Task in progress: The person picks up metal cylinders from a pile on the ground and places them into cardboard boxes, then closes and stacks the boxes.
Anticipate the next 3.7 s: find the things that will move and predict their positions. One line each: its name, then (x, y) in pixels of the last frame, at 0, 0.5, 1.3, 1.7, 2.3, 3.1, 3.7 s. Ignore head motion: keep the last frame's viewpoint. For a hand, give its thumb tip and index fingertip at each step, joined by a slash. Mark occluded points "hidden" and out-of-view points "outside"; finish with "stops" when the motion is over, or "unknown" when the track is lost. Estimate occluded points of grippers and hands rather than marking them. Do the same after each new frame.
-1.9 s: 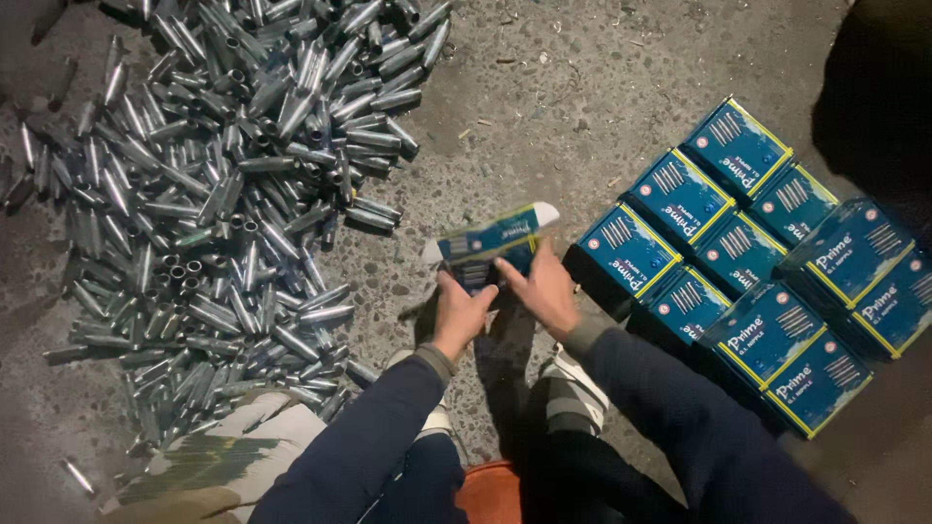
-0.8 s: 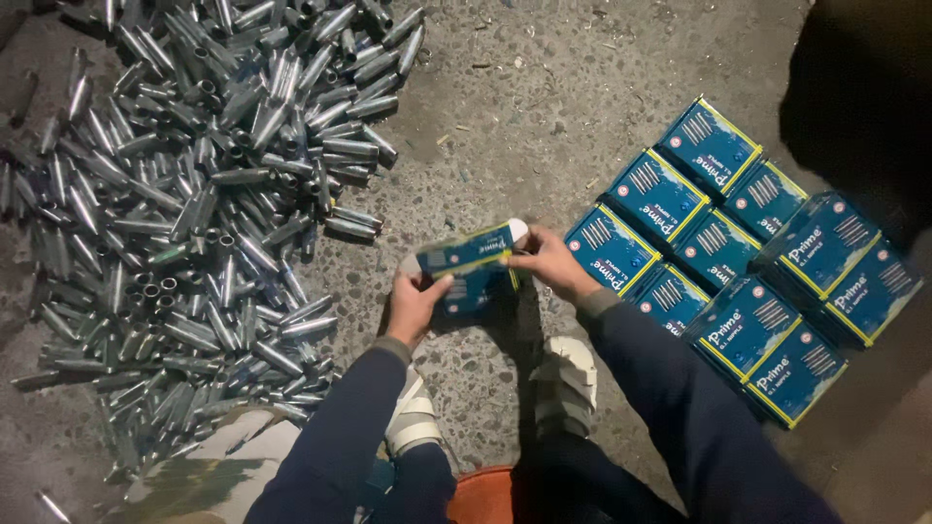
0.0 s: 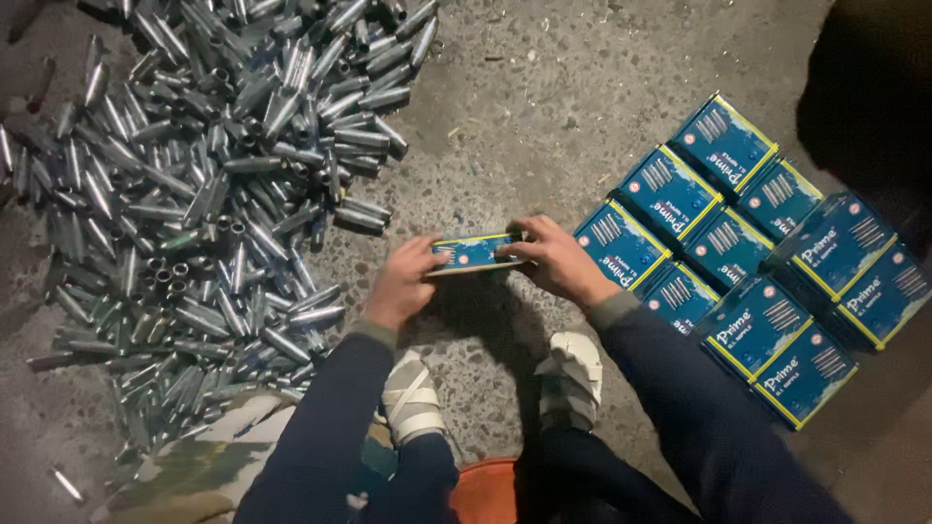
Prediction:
blue Prime cardboard box: (476, 259) (474, 259) (471, 258) (469, 259) (474, 259) (493, 255) (793, 167)
left hand: (426, 281)/(445, 256) (434, 257)/(408, 239) (436, 275)/(432, 243) (433, 270)/(432, 245) (438, 249)/(429, 236) (465, 261)/(445, 240) (451, 267)/(441, 254)
right hand: (507, 266)/(498, 251) (516, 241)/(531, 229) (512, 260)/(506, 226) (516, 252)/(503, 231) (504, 230)/(508, 229) (495, 268)/(470, 237) (727, 173)/(826, 156)

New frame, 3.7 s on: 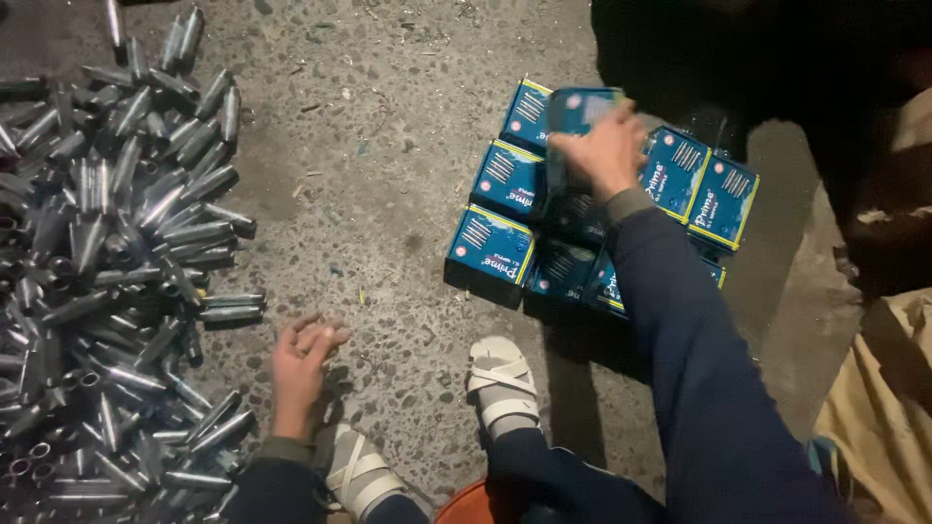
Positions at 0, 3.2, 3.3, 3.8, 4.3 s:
blue Prime cardboard box: (585, 128) (609, 151) stops
blue Prime cardboard box: hidden (199, 271) (261, 244) (219, 224) (343, 250)
left hand: (330, 328)/(318, 317) (22, 373)/(21, 362) (117, 337)/(106, 330) (294, 289)/(284, 263) (388, 314)/(384, 302)
right hand: (547, 145)/(618, 103) (325, 252)/(328, 219) (319, 251)/(332, 239) (287, 348)/(277, 327) (317, 299)/(317, 281)

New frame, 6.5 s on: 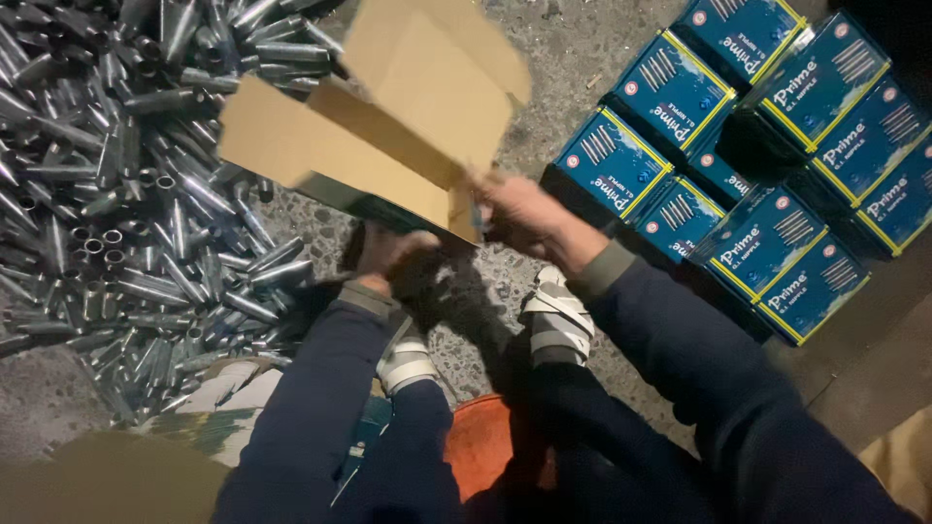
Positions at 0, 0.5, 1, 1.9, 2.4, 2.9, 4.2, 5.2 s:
blue Prime cardboard box: (390, 153) (439, 176) (417, 181) (439, 177) (459, 174) (437, 190) (450, 178) (469, 179)
left hand: (410, 222)/(418, 210) (425, 220)/(400, 191) (407, 197)/(375, 138) (401, 181)/(367, 111) (425, 234)/(386, 145) (415, 190)/(400, 204) (423, 185)/(394, 184) (153, 309)/(111, 342)
right hand: (455, 177)/(459, 193) (447, 212)/(470, 210) (448, 216)/(469, 219) (465, 210)/(488, 214) (486, 169)/(496, 168) (481, 169)/(491, 144) (473, 166)/(456, 133) (339, 219)/(323, 203)

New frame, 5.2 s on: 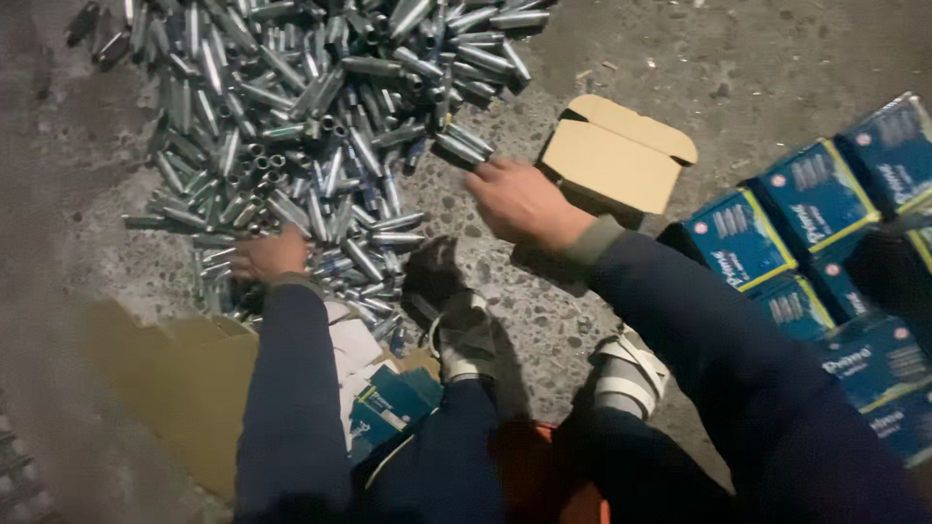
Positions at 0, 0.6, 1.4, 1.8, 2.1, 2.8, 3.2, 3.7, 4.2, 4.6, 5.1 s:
handful of metal cylinders: hidden hidden (359, 250) (364, 245) (369, 246) (412, 234) (594, 198) (594, 214) (589, 216) (594, 224) (592, 230)
handful of metal cylinders: hidden (269, 247) (268, 210) (269, 211) (274, 211) (283, 207) (272, 214) (513, 184) (533, 203) stops
left hand: (289, 229)/(246, 244) (280, 252)/(258, 249) (295, 206)/(248, 217) (299, 218)/(253, 221) (294, 228)/(258, 226) (289, 226)/(273, 227) (300, 227)/(282, 232) (535, 206)/(504, 200) (548, 231)/(530, 231) stops
right hand: (480, 206)/(475, 188) (396, 243)/(391, 213) (362, 260)/(367, 256) (376, 258)/(377, 241) (376, 263)/(375, 240) (424, 249)/(427, 248) (595, 224)/(591, 205) (569, 236)/(584, 228) (575, 234)/(599, 221) (590, 236)/(612, 225) (597, 234)/(636, 223)

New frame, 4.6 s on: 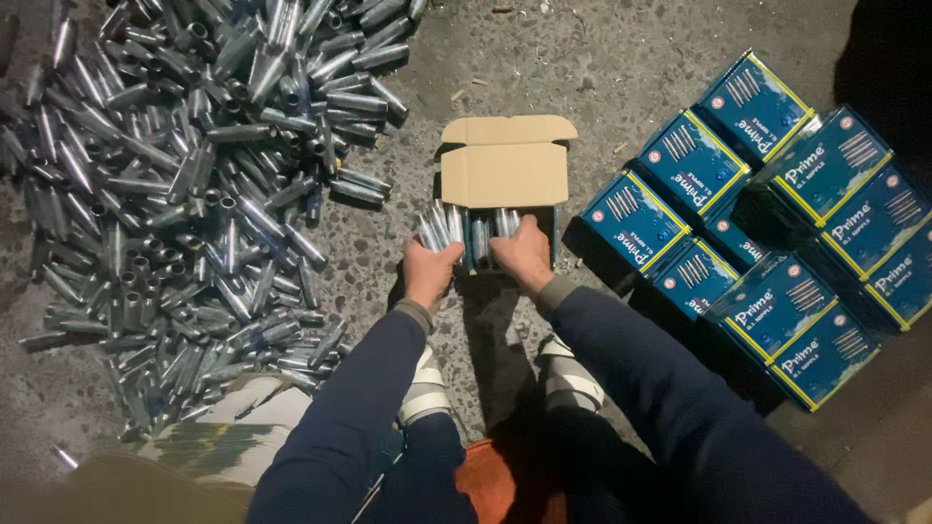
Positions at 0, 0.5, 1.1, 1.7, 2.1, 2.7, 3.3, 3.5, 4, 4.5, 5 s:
handful of metal cylinders: (498, 233) (499, 238) (517, 235) (517, 235) (517, 235) hidden hidden hidden hidden hidden hidden
handful of metal cylinders: (440, 229) (437, 232) (464, 235) (464, 236) (465, 236) (456, 237) (456, 241) (459, 237) (470, 235) (475, 228) (487, 234)
left hand: (458, 251)/(440, 250) (457, 256)/(440, 254) (487, 250)/(471, 256) (475, 259)/(463, 257) (483, 261)/(473, 261) (482, 251)/(460, 250) (470, 248)/(462, 253) (481, 242)/(475, 248) (482, 237)/(482, 243) (478, 236)/(480, 244) (474, 245)/(479, 231)
right hand: (496, 245)/(518, 229) (503, 242)/(539, 221) (484, 235)/(492, 214) (533, 236)/(555, 212) (540, 248)/(563, 231) (485, 225)/(498, 237) (473, 228)/(483, 225) (499, 233)/(504, 228) (488, 243)/(500, 225) (500, 246)/(509, 233) (513, 237)/(531, 235)

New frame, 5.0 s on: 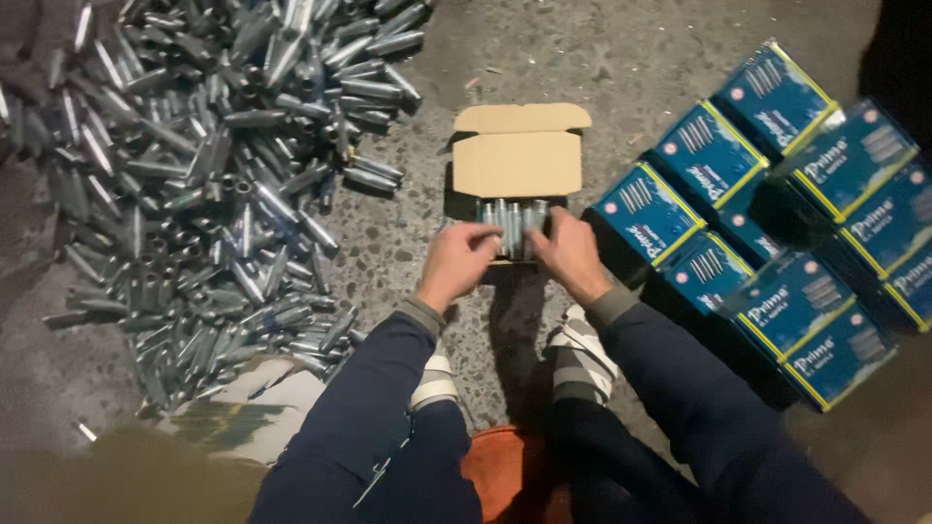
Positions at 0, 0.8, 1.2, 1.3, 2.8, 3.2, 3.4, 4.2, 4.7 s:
blue Prime cardboard box: (517, 211) (526, 216) (518, 211) (518, 211) (521, 215) (521, 214) (523, 232) (490, 217) (497, 230)
few metal cylinders: (373, 173) (382, 186) (499, 224) (518, 227) (523, 232) (526, 230) hidden hidden hidden
left hand: (490, 239)/(495, 225) (386, 192)/(379, 174) (512, 228)/(499, 245) (526, 239)/(514, 253) (507, 252)/(504, 240) (451, 227)/(449, 224) (407, 204)/(410, 200) (471, 256)/(437, 258) (508, 275)/(457, 265)
right hand: (529, 233)/(546, 231) (551, 231)/(555, 222) (516, 224)/(522, 215) (524, 227)/(531, 222) (541, 231)/(562, 224) (595, 151)/(603, 154) (574, 185)/(566, 175) (507, 192)/(547, 173) (499, 240)/(545, 236)

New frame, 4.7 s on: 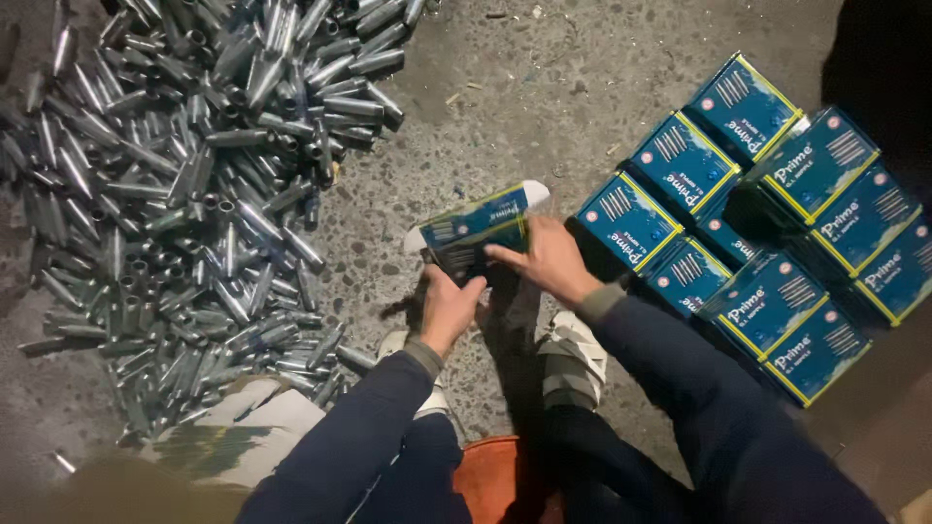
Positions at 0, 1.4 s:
blue Prime cardboard box: (478, 240) (477, 261)
left hand: (489, 285)/(439, 276) (455, 275)/(429, 233)
right hand: (479, 251)/(524, 245) (506, 266)/(504, 222)

